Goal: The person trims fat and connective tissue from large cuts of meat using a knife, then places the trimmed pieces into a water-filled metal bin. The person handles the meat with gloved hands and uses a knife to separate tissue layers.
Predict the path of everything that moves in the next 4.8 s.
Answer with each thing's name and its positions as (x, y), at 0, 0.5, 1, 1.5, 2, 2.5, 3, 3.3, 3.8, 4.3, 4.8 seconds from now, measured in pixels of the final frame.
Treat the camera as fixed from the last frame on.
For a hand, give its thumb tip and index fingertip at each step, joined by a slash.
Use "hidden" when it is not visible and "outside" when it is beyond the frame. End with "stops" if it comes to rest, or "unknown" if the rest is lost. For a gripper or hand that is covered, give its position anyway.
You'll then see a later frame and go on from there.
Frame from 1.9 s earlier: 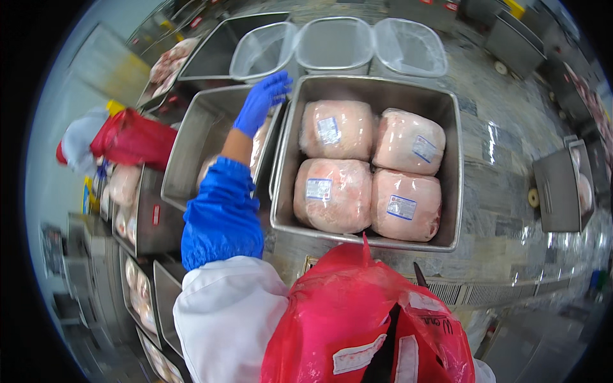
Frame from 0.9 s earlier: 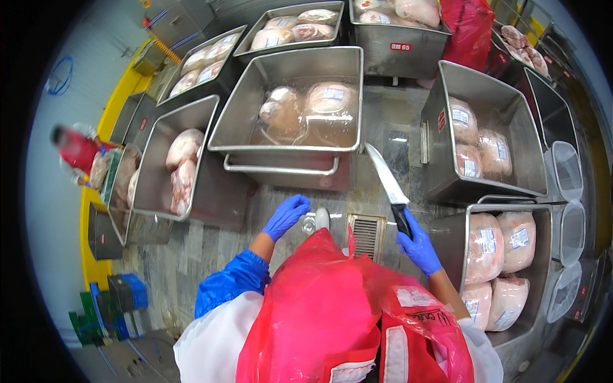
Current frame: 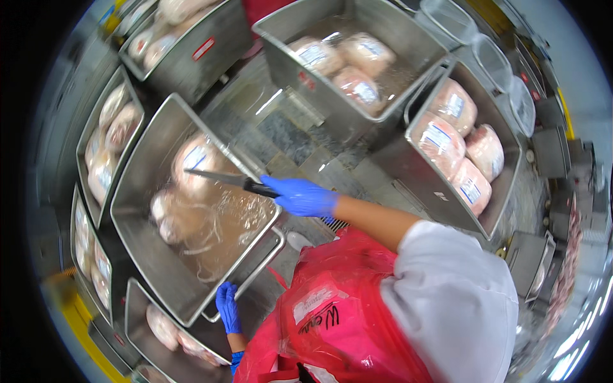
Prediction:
black-handled knife: (233, 180) (428, 130) hidden hidden hidden hidden hidden hidden hidden hidden hidden
steel cart with water: (196, 211) (207, 198) (217, 190) (191, 211) (214, 211) stops
large pork leg cut: (197, 166) (197, 166) (197, 166) (197, 166) (197, 166) (198, 165) (198, 169) (202, 176) (224, 186) (231, 181) (199, 204)
clear plastic wrap: (196, 161) (196, 161) (196, 161) (196, 161) (196, 161) (203, 160) (203, 170) (203, 175) (225, 186) (231, 182) (203, 205)
left hand: (230, 288)/(230, 285) (298, 223)/(298, 219) (309, 236)/(305, 232) (228, 265)/(226, 262) (193, 302)/(189, 300) (195, 313)/(191, 308) (196, 314)/(194, 311) (196, 315)/(193, 311) (196, 314)/(193, 310) (193, 308)/(191, 305) (211, 233)/(202, 215)
right hand: (280, 200)/(272, 182) (412, 139)/(411, 139) (391, 138)/(391, 144) (378, 73)/(379, 66) (249, 198)/(253, 187) (178, 153)/(182, 146) (194, 168)/(195, 157) (198, 172)/(198, 163) (219, 172)/(222, 171) (222, 211)/(222, 206) (216, 238)/(217, 238)

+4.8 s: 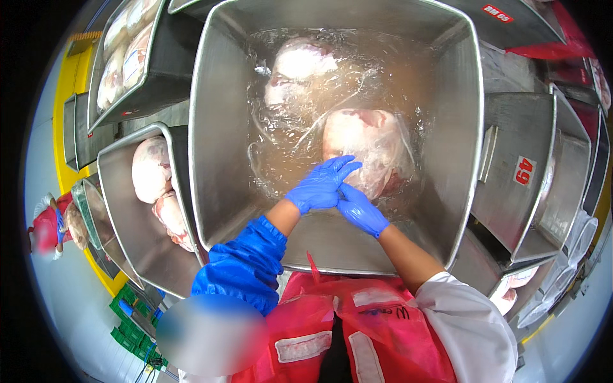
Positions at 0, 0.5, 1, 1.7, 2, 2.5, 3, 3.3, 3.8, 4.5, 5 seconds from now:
large pork leg cut: (364, 149) (361, 162) (347, 156) (355, 136) (352, 133) (358, 128) (359, 124) (362, 126) (350, 141) (347, 142) (351, 154)
clear plastic wrap: (369, 158) (353, 179) (354, 135) (368, 143) (362, 136) (369, 135) (363, 134) (367, 136) (359, 149) (358, 167) (353, 182)
left hand: (340, 190)/(351, 161) (336, 190)/(337, 187) (347, 157)/(348, 161) (356, 188)/(354, 175) (363, 183)/(361, 171) (366, 179)/(365, 172) (352, 180)/(352, 176) (382, 184)/(382, 172) (359, 181)/(348, 167) (351, 182)/(353, 179) (344, 224)/(342, 212)
right hand: (341, 201)/(338, 196) (352, 185)/(347, 181) (372, 179)/(367, 168) (394, 184)/(393, 181) (386, 122)/(379, 111) (410, 129)/(416, 127) (406, 108)/(404, 110) (383, 138)/(385, 146) (349, 142)/(340, 139) (358, 172)/(364, 174) (349, 221)/(352, 215)

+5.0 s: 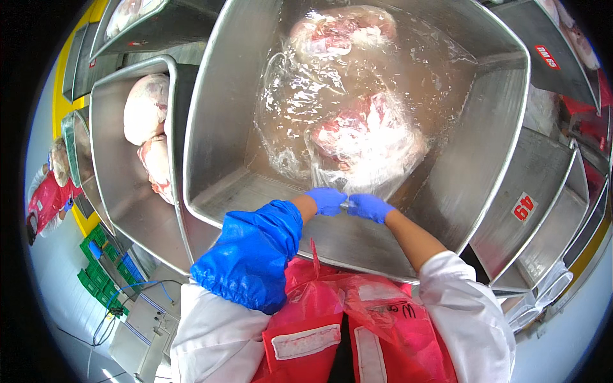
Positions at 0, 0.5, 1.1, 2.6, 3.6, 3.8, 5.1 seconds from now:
large pork leg cut: (368, 139) (371, 160) (356, 169) (344, 139) (378, 139) (368, 141) (373, 131)
clear plastic wrap: (361, 168) (368, 189) (338, 171) (321, 157) (371, 167) (360, 171) (327, 158)
left hand: (341, 208)/(341, 196) (366, 220)/(370, 216) (320, 187)/(339, 178) (293, 187)/(286, 182) (362, 195)/(374, 178) (344, 204)/(349, 191) (321, 166)/(330, 170)
right hand: (348, 207)/(351, 201) (390, 174)/(390, 168) (363, 204)/(373, 204) (336, 211)/(342, 211) (363, 220)/(357, 222) (392, 157)/(396, 138) (304, 230)/(306, 225)

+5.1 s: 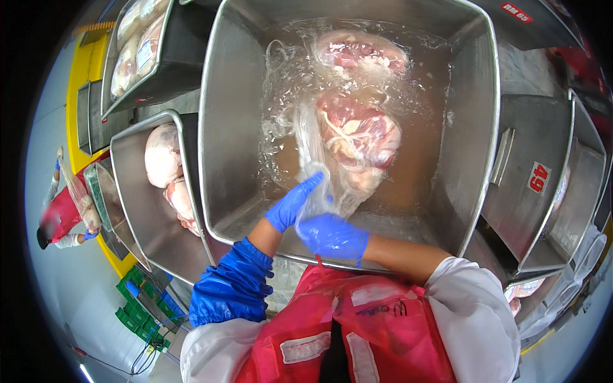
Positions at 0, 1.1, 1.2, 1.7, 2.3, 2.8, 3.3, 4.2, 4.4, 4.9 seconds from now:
large pork leg cut: (356, 139) (339, 142) (336, 144) (334, 161) (362, 155) (364, 133) (357, 127) (352, 171) (353, 168) (366, 144)
clear plastic wrap: (321, 172) (272, 193) (269, 195) (246, 192) (318, 178) (341, 170) (316, 173) (326, 197) (325, 202) (320, 199)
left hand: (317, 180)/(328, 182) (222, 240)/(226, 220) (217, 238)/(222, 217) (191, 204)/(187, 186) (347, 180)/(353, 185) (338, 174)/(343, 168) (309, 207)/(314, 198) (331, 215)/(333, 208) (327, 223)/(331, 211) (294, 209)/(298, 195)
right hand: (309, 239)/(312, 234) (328, 188)/(324, 184) (333, 185)/(332, 183) (391, 221)/(391, 225) (355, 242)/(346, 235) (403, 190)/(407, 156) (367, 175)/(361, 165) (354, 233)/(355, 211) (362, 226)/(362, 199) (379, 201)/(377, 196)

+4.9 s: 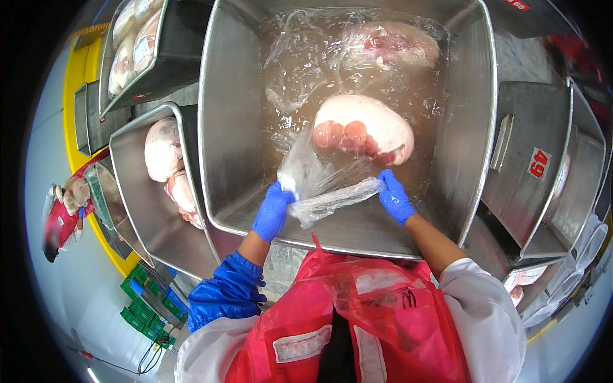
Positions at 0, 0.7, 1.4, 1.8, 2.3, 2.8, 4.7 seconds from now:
large pork leg cut: (364, 129) (364, 124) (353, 129) (351, 151) (347, 148) (357, 141) (380, 144)
clear plastic wrap: (320, 185) (323, 171) (278, 180) (308, 173) (302, 182) (306, 179) (314, 155)
left hand: (294, 196)/(298, 182) (317, 181)/(323, 173) (248, 203)/(254, 193) (325, 171)/(329, 177) (293, 210)/(295, 204) (293, 208)/(291, 201) (340, 180)/(339, 184)
right hand: (378, 186)/(377, 181) (353, 196)/(339, 172) (359, 167)/(361, 167) (331, 222)/(343, 218) (381, 165)/(374, 158) (364, 157)/(379, 152) (333, 187)/(331, 178)

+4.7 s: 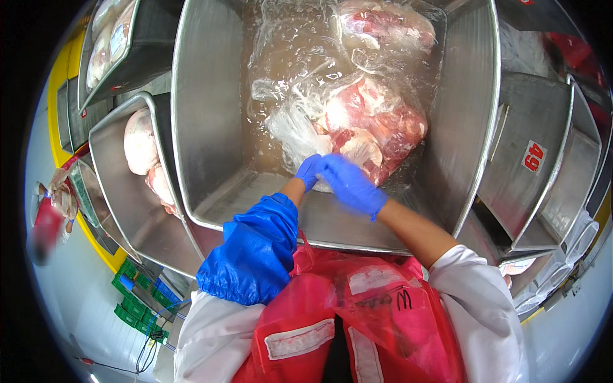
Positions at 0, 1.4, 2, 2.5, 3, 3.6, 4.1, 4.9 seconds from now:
large pork leg cut: (372, 129) (373, 131) (353, 130) (344, 128) (356, 116) (353, 105) (377, 118) (367, 110)
clear plastic wrap: (302, 139) (316, 149) (317, 157) (316, 160) (337, 158) (350, 155) (366, 162) (376, 113)
left hand: (329, 166)/(327, 170) (324, 181)/(327, 169) (319, 191)/(319, 186) (352, 198)/(357, 190) (363, 205)/(370, 195) (367, 193)/(369, 184) (343, 102)/(335, 93) (270, 89)/(269, 94)
right hand: (322, 175)/(319, 166) (370, 167)/(375, 161) (337, 157)/(325, 145) (297, 155)/(298, 147) (363, 203)/(360, 185) (362, 194)/(365, 169) (382, 195)/(384, 183) (424, 123)/(431, 116)

